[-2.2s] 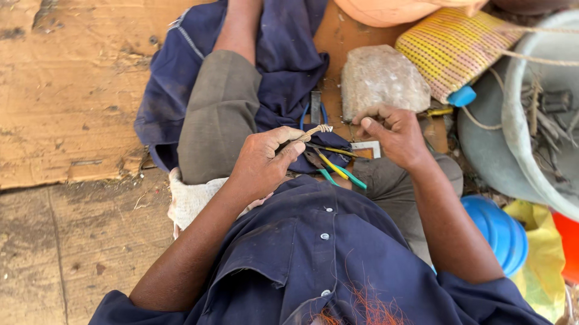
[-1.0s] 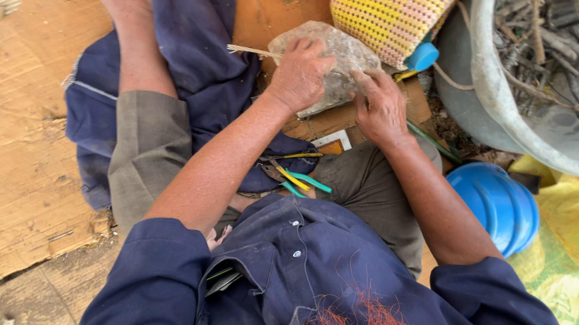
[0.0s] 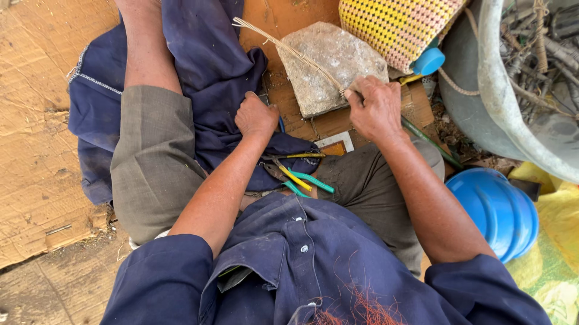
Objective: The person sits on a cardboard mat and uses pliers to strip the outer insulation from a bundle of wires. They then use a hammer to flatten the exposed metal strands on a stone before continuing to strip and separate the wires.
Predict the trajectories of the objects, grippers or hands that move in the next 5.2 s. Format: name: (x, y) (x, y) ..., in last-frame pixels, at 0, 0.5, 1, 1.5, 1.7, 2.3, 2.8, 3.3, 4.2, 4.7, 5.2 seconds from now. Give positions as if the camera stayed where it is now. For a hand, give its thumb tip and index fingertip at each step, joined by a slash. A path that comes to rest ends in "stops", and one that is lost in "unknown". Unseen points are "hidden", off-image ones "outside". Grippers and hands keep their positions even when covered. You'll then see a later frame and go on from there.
beige wire bundle: (303, 58) (298, 55) (285, 43) (288, 47) (290, 49) (270, 66) stops
flat steel chisel: (265, 101) (276, 101) (322, 57) (327, 61) (329, 64) (331, 62) (327, 64) (338, 65) (340, 64) (337, 68) (342, 70)
green-handled hammer: (413, 129) (413, 129) (413, 129) (413, 129) (413, 129) (403, 118) (407, 113) (435, 123) outside outside outside
left hand: (272, 103)/(254, 100) (267, 86)/(270, 77) (324, 59)/(322, 39) (334, 66)/(330, 50) (339, 69)/(333, 62) (342, 70)/(339, 53) (341, 69)/(335, 58) (345, 68)/(340, 65) (343, 74)/(339, 64) stops
right hand: (350, 92)/(353, 95) (346, 88)/(352, 89) (344, 88)/(350, 92) (341, 86)/(349, 91) (343, 89)/(348, 90) (409, 133)/(418, 117) (416, 129)/(429, 128) (438, 141)/(436, 158) (558, 103)/(536, 99) (568, 114)/(560, 99) (544, 103)/(524, 126)

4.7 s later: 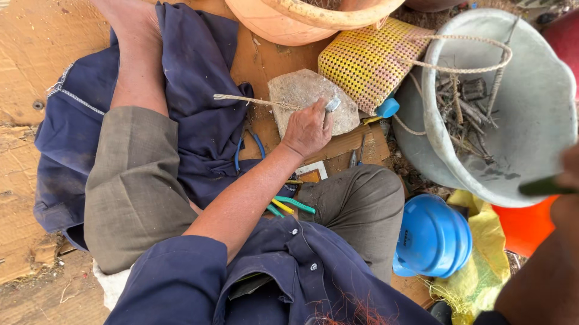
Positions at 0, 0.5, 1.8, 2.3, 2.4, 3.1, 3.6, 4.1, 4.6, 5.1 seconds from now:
beige wire bundle: (268, 102) (268, 102) (268, 102) (268, 102) (268, 102) (285, 122) (299, 148) (277, 204) (298, 231) (317, 267)
flat steel chisel: (331, 107) (336, 108) (332, 106) (306, 89) (288, 91) (268, 121) (256, 138) stops
green-handled hammer: (545, 187) (555, 120) (372, 130) (344, 178) (331, 188) (331, 202) stops
left hand: (329, 113)/(326, 104) (331, 114)/(328, 102) (330, 113)/(329, 100) (312, 81)/(312, 85) (297, 90)/(296, 96) (281, 138)/(265, 110) (291, 154)/(292, 140) (285, 202)/(278, 199) (294, 235)/(282, 233) (306, 269)/(295, 257)
right hand: (505, 157)/(497, 146) (492, 147)/(478, 163) (368, 148)/(377, 155) (340, 200)/(344, 206) (326, 201)/(330, 205) (311, 128)/(317, 116) (330, 148)/(336, 140) (315, 179)/(324, 175) (326, 220)/(332, 221) (350, 245)/(343, 243)

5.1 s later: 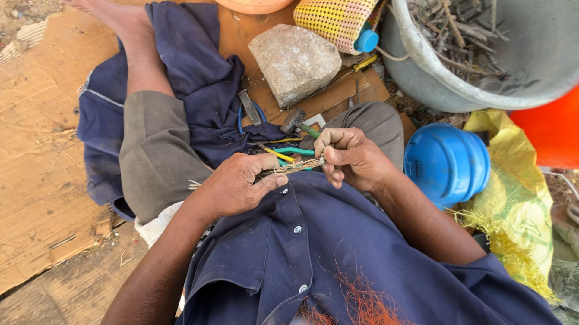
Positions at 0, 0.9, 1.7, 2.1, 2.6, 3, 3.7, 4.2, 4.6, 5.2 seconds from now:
beige wire bundle: (285, 169) (257, 159) (253, 155) (255, 155) (252, 151) (263, 137) (263, 100) (257, 112) (244, 149) (211, 184)
left hand: (285, 181)/(277, 176) (290, 168)/(290, 158) (286, 164)/(289, 158) (290, 167)/(294, 165) (286, 161)/(286, 158) (287, 161)/(286, 157) (250, 136)/(257, 133) (265, 145)/(273, 138) (273, 160)/(285, 159) (271, 159)/(281, 171)
right hand: (323, 154)/(320, 157) (306, 155)/(301, 157) (299, 161)/(296, 167) (299, 164)/(297, 168) (294, 164)/(293, 165) (293, 161)/(287, 160) (351, 85)/(356, 82) (327, 119)/(322, 117) (295, 135)/(298, 138) (294, 135)/(295, 141)

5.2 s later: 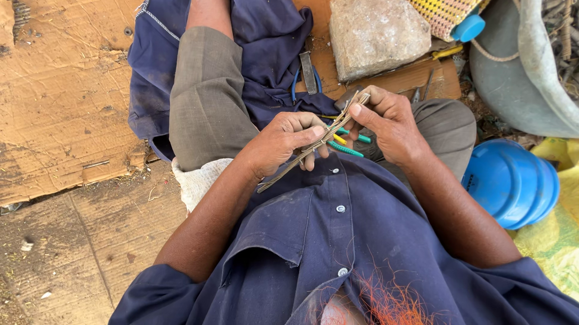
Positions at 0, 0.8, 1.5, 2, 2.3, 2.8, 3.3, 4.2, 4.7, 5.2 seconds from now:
beige wire bundle: (317, 143) (269, 117) (264, 113) (246, 103) (261, 98) (286, 104) (289, 115) (278, 110) (283, 109) (261, 116)
green-handled pliers: (340, 139) (320, 129) (330, 126) (341, 142) (349, 133) (340, 146) (344, 148) (336, 129) (331, 146) (339, 147)
yellow-handled cutters: (334, 130) (334, 130) (295, 125) (271, 129) stops
left hand: (322, 127)/(328, 142) (264, 129)/(276, 132) (257, 133)/(270, 129) (245, 117)/(265, 111) (258, 119)/(275, 112) (280, 132)/(287, 115) (283, 137)/(284, 118) (267, 133)/(287, 135) (274, 134)/(286, 125) (258, 130)/(273, 131)
right hand: (353, 105)/(351, 112) (328, 143)/(334, 123) (342, 151)/(357, 148) (357, 165)/(357, 161) (350, 168)/(357, 159) (355, 178)/(343, 165) (362, 176)/(352, 173) (339, 150)/(338, 140) (339, 178)/(345, 175) (344, 175)/(354, 171)

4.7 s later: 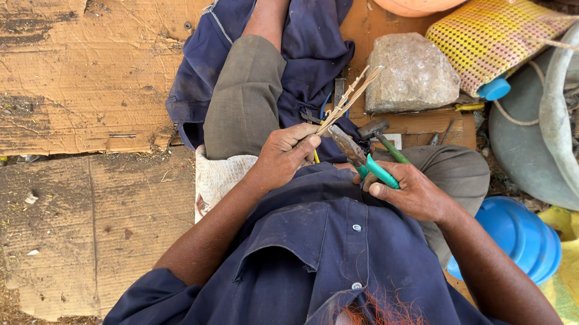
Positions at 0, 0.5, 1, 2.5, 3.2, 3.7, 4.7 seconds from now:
beige wire bundle: (331, 120) (312, 120) (333, 129) (344, 135) (342, 133) (342, 133) (346, 140)
green-handled pliers: (365, 162) (371, 166) (374, 120) (359, 142) (347, 142) stops
thin knobbly wire strand: hidden (320, 85) (350, 99) (315, 107) stops
left hand: (318, 139)/(329, 135) (307, 131)/(319, 136) (324, 147)/(334, 149) (335, 141)/(337, 138) (335, 133)/(334, 101) (333, 132)/(337, 124) (342, 130)/(340, 130)
right hand: (367, 192)/(371, 193) (372, 191)/(379, 192) (366, 144)/(353, 134) (352, 159)/(366, 155) (354, 150)/(348, 153) (352, 152)/(349, 150) (350, 152)/(346, 149)

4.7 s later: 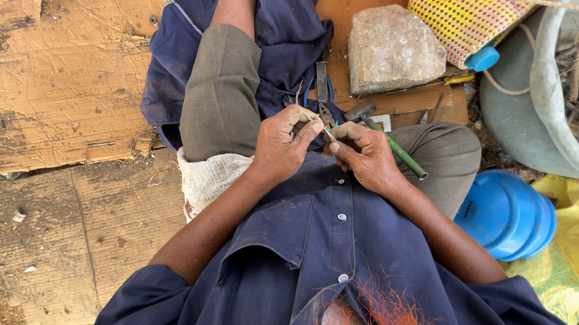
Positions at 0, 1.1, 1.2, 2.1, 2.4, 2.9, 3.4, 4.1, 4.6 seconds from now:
beige wire bundle: (326, 132) (323, 134) (323, 135) (320, 136) (322, 136) (304, 119) (290, 111) (314, 125) (317, 129)
left hand: (320, 122)/(319, 121) (325, 131)/(323, 140) (325, 130)/(322, 140) (322, 129)/(323, 136) (323, 130)/(329, 136) (296, 110)/(301, 115) (279, 96)/(285, 100) (304, 108)/(310, 110) (308, 108)/(312, 114)
right hand: (331, 144)/(328, 140) (327, 157)/(332, 145) (327, 158)/(331, 146) (328, 151)/(335, 149) (330, 146)/(335, 148) (328, 156)/(330, 152) (438, 30)/(418, 33) (320, 117)/(320, 114) (323, 122)/(326, 121)

